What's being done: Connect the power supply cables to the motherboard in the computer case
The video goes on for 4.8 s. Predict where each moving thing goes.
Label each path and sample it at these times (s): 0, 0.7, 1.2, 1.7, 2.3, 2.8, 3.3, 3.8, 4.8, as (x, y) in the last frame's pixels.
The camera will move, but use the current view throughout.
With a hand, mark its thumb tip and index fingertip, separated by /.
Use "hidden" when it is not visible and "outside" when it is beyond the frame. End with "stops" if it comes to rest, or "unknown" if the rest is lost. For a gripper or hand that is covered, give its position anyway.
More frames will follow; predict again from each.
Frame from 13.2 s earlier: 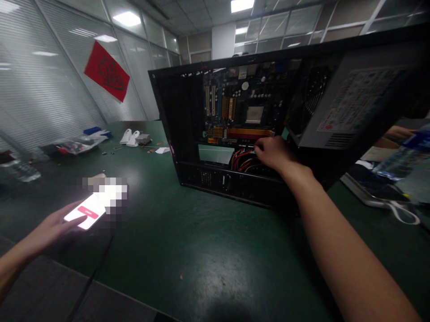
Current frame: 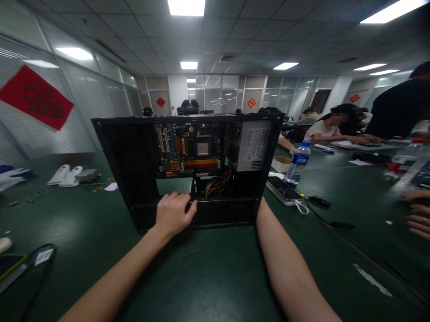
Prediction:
bundle of multicolored power supply cables: (216, 186) (217, 184) (208, 179) (205, 176) (201, 172) (201, 174) (202, 178) (194, 174) (205, 174)
left hand: (195, 201)/(187, 206) (211, 197)/(206, 193) (202, 163)/(200, 168) (196, 160)/(197, 155) (183, 158)/(185, 157) (188, 166)/(191, 166) (186, 168)/(188, 170) (181, 164)/(184, 165) (187, 187)/(200, 162)

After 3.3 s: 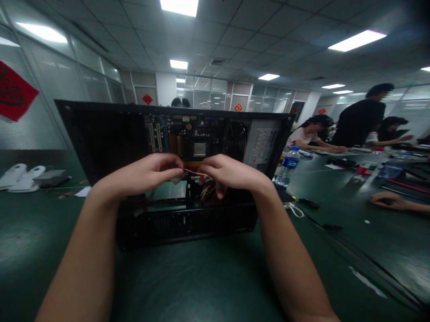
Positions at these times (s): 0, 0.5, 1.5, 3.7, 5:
bundle of multicolored power supply cables: (204, 183) (191, 178) (211, 179) (211, 172) (189, 179)
left hand: (186, 172)/(186, 174) (177, 166)/(180, 167) (188, 195)/(201, 164) (193, 173)/(190, 170) (115, 163)/(119, 148)
right hand: (202, 174)/(200, 181) (202, 189)/(198, 190) (201, 131)/(209, 154) (260, 105)/(260, 137) (227, 197)/(234, 205)

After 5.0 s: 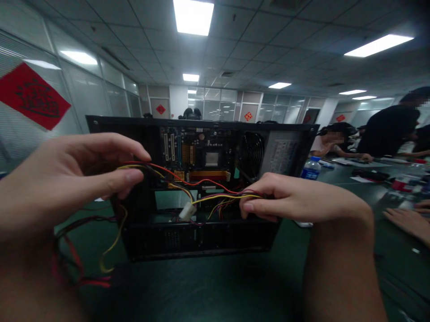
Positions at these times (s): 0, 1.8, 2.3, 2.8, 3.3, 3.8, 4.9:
bundle of multicolored power supply cables: (205, 192) (216, 209) (214, 214) (206, 204) (209, 213) (214, 208) (233, 188)
right hand: (246, 214)/(252, 222) (218, 206)/(213, 203) (220, 211)/(214, 208) (217, 165)/(216, 166) (199, 163)/(209, 176) (200, 191)/(203, 196) (240, 145)/(232, 160)

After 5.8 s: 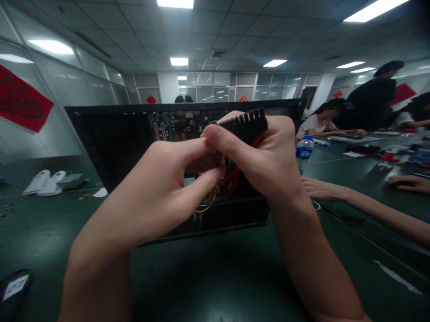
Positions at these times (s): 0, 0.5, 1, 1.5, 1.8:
left hand: (223, 174)/(228, 176) (231, 169)/(233, 174) (231, 177)/(226, 183) (214, 181)/(219, 185) (214, 179)/(215, 186)
right hand: (203, 128)/(212, 147) (224, 108)/(229, 141) (217, 139)/(218, 154) (205, 139)/(209, 154) (205, 137)/(209, 152)

